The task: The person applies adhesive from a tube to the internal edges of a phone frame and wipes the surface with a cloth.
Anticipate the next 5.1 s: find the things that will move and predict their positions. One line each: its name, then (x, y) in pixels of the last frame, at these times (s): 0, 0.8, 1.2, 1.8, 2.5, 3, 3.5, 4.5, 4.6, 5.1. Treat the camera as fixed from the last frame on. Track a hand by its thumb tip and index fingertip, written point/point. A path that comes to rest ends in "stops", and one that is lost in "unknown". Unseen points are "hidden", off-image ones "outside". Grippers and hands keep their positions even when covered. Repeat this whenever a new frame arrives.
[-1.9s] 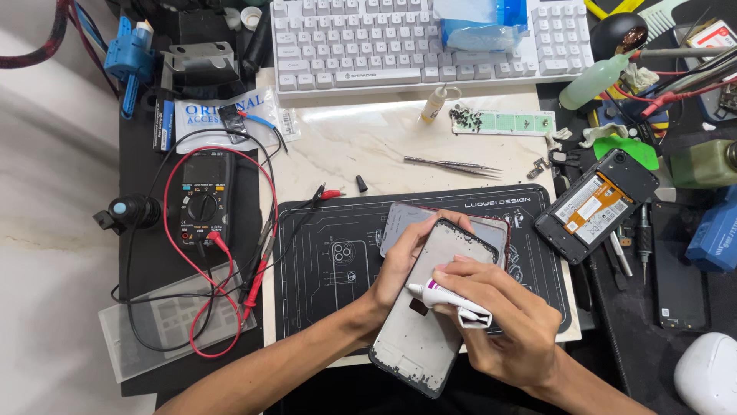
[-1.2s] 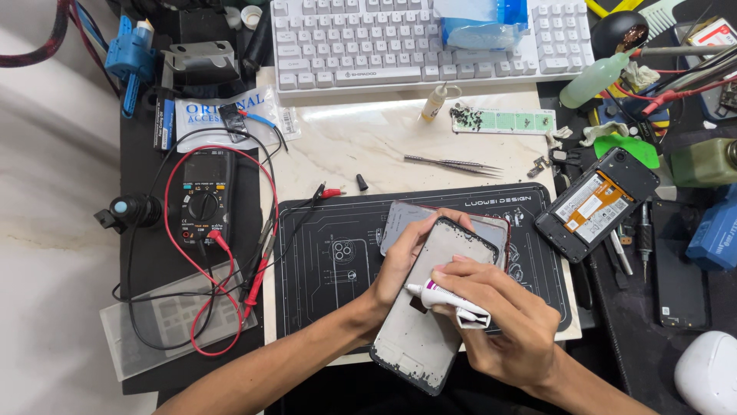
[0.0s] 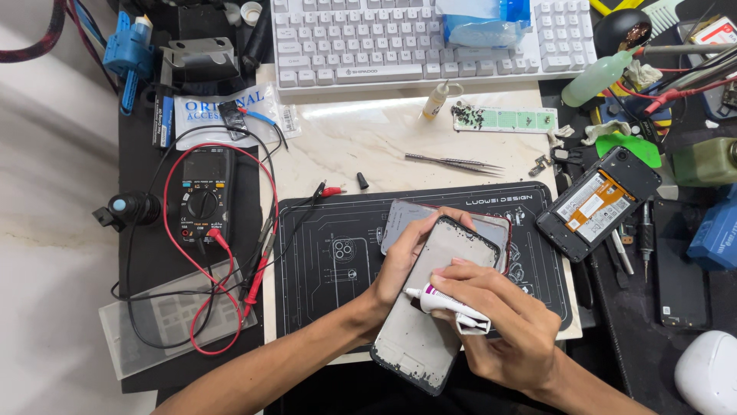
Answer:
black phone frame with silver inner plate: (434, 307) (434, 307) (435, 307) (436, 314) (434, 321) (432, 323) (430, 332) stops
white and purple adhesive tube: (448, 305) (446, 310) (446, 312) (577, 179) (490, 249) (534, 223) (520, 214) (488, 243) (487, 241) (506, 229)
left hand: (431, 217)/(468, 231) (434, 215)/(471, 233) (433, 219)/(469, 236) (435, 217)/(476, 237) (431, 219)/(478, 238) (441, 225)/(477, 249) (459, 241)/(497, 277) (461, 245)/(483, 295) (458, 250)/(477, 295) (459, 251)/(490, 290)
right hand: (442, 302)/(440, 276) (439, 310)/(436, 282) (438, 312)/(437, 285) (575, 187)/(556, 171) (479, 251)/(487, 222) (520, 230)/(533, 206) (513, 243)/(492, 236) (489, 286)/(482, 255) (489, 285)/(482, 252) (487, 271)/(485, 239)

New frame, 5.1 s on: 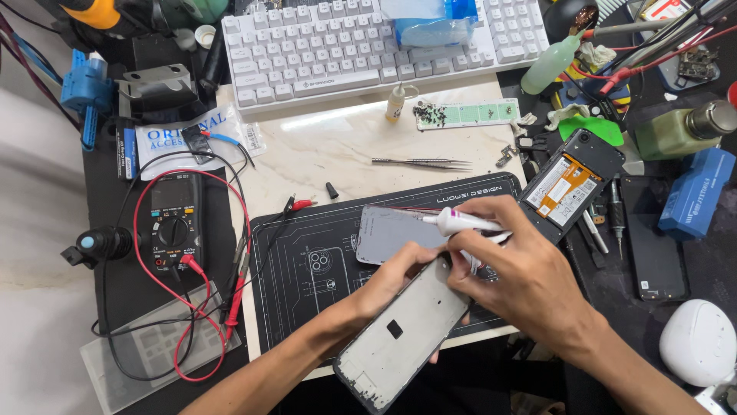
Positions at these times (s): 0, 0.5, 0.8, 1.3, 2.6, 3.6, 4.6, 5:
black phone frame with silver inner plate: (405, 334) (404, 316) (403, 317) (402, 323) (404, 328) stops
white and purple adhesive tube: (469, 225) (485, 212) (448, 257) (436, 280) stops
left hand: (429, 250)/(464, 286) (401, 216)/(450, 241) (396, 216)/(443, 239) (398, 221)/(443, 242) (405, 226)/(451, 246) (405, 228)/(451, 254) (403, 237)/(443, 265) (410, 227)/(446, 263)
right hand: (455, 268)/(449, 237) (477, 234)/(478, 185) (441, 277)/(433, 236) (430, 285)/(427, 258) (428, 288)/(427, 265) (434, 286)/(429, 264) stops

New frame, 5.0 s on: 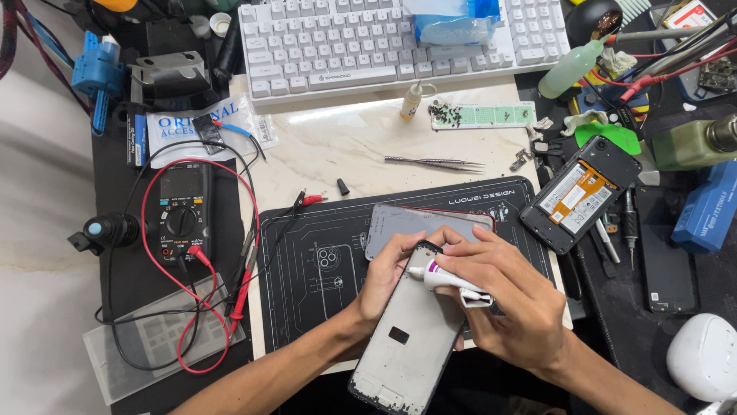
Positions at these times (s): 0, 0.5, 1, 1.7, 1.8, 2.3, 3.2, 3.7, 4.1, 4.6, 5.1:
white and purple adhesive tube: (450, 279) (452, 277) (452, 279) (454, 277) (456, 274) (458, 272) (459, 272) (459, 272) stops
right hand: (448, 283)/(443, 262) (453, 281)/(446, 260) (450, 281)/(445, 260) (453, 279)/(447, 258) (453, 277)/(448, 255) (452, 276)/(449, 252) (456, 273)/(452, 249) (455, 273)/(451, 251) (454, 271)/(452, 247) stops

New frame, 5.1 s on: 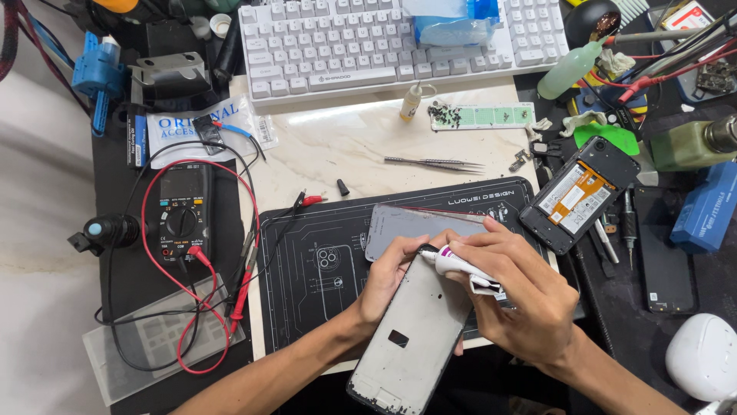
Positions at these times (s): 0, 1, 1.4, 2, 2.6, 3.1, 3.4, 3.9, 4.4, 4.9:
black phone frame with silver inner plate: (410, 334) (411, 333) (412, 335) (412, 335) (413, 334) (412, 334) (412, 334) (412, 333) (413, 327) (405, 314)
white and purple adhesive tube: (462, 267) (464, 264) (466, 264) (465, 262) (468, 261) (468, 259) (468, 259) (469, 259) (480, 253) (541, 182)
left hand: (420, 236)/(466, 261) (421, 238)/(470, 270) (421, 240)/(470, 270) (422, 238)/(469, 268) (421, 236)/(465, 266) (421, 235)/(468, 269) (421, 235)/(466, 267) (420, 234)/(464, 263) (413, 228)/(465, 252) (401, 215)/(447, 233)
right hand: (456, 270)/(455, 243) (458, 268)/(456, 239) (457, 267)/(458, 239) (458, 264)/(458, 239) (459, 263)/(461, 240) (457, 261)/(462, 237) (457, 260)/(463, 238) (457, 260)/(462, 238) (468, 257)/(474, 235) (546, 185)/(519, 173)

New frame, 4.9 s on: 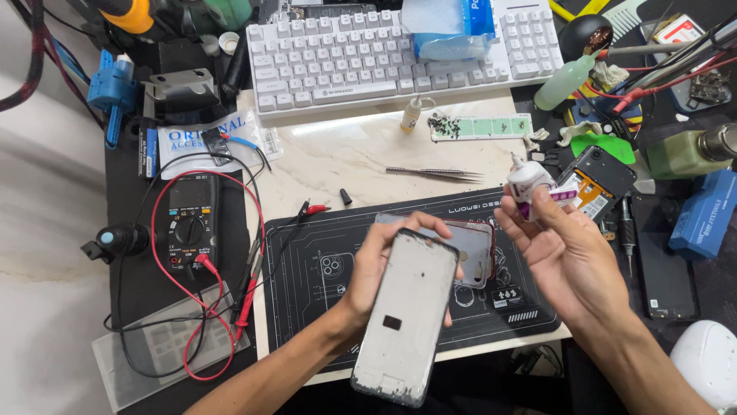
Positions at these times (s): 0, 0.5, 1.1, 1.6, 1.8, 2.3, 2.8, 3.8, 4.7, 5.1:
black phone frame with silver inner plate: (405, 318) (409, 317) (397, 261) (434, 276) (441, 282) (442, 286) stops
white and purple adhesive tube: (538, 189) (515, 207) (458, 263) (506, 250) (501, 273) (436, 303) (429, 306) stops
left hand: (401, 221)/(446, 239) (396, 218)/(442, 235) (322, 208)/(374, 171) (386, 204)/(463, 210) (389, 207)/(478, 218) (390, 212)/(482, 231) (391, 211)/(483, 232) (394, 215)/(484, 235) stops
right hand: (543, 192)/(517, 180) (521, 212)/(489, 192) (469, 268)/(440, 265) (504, 269)/(482, 248) (493, 292)/(479, 249) (435, 308)/(425, 275) stops

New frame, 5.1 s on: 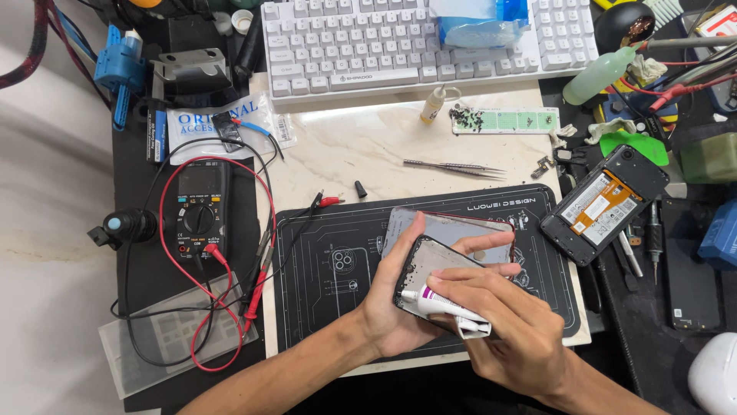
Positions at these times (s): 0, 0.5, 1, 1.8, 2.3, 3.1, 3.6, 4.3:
white and purple adhesive tube: (444, 307) (447, 303) (445, 309) (445, 309) (450, 306) (451, 305) (451, 304) (490, 275)
right hand: (449, 304)/(439, 277) (450, 303)/(442, 275) (449, 309)/(439, 280) (447, 310)/(440, 281) (447, 309)/(443, 279) (453, 305)/(446, 275) (456, 302)/(446, 272) (484, 271)/(484, 245)

